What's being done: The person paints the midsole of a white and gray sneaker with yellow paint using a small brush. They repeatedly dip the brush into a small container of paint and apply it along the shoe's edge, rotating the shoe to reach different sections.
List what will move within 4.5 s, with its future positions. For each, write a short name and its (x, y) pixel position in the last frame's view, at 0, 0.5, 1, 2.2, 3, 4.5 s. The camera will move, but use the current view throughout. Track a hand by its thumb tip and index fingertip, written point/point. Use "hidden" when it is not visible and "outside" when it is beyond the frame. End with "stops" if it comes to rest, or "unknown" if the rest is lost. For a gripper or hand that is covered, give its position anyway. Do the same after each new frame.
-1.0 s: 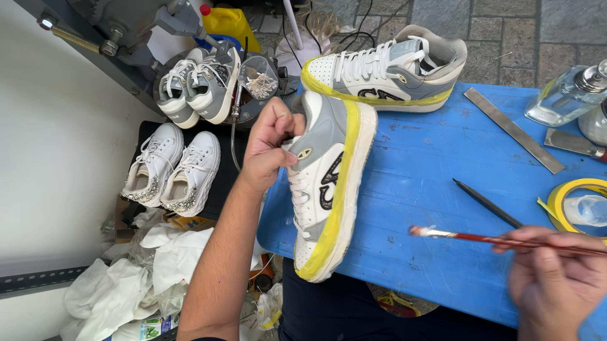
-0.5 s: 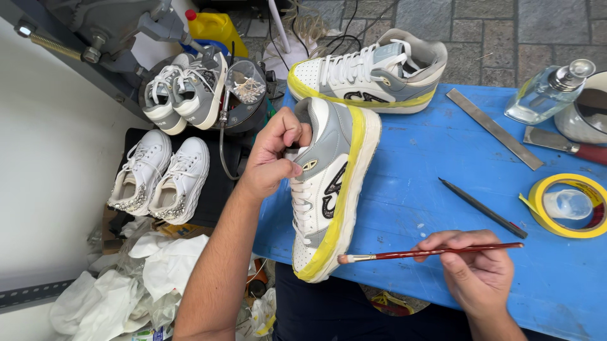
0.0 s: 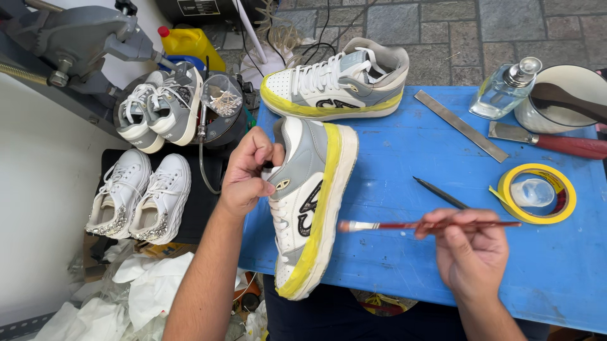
white and gray sneaker with yellow edge: (311, 206) (313, 219) (312, 224) (310, 217) (297, 202) (311, 190)
red-handled paintbrush: (430, 225) (439, 188) (440, 183) (429, 220) outside outside
left hand: (267, 190)/(257, 160) (271, 201)/(264, 170) (272, 199)/(264, 168) (266, 187)/(258, 157) (319, 210)/(325, 190) (202, 211)/(202, 196)
right hand: (453, 230)/(456, 221) (465, 194)/(470, 184) (467, 193)/(472, 184) (456, 221)/(460, 211) outside outside

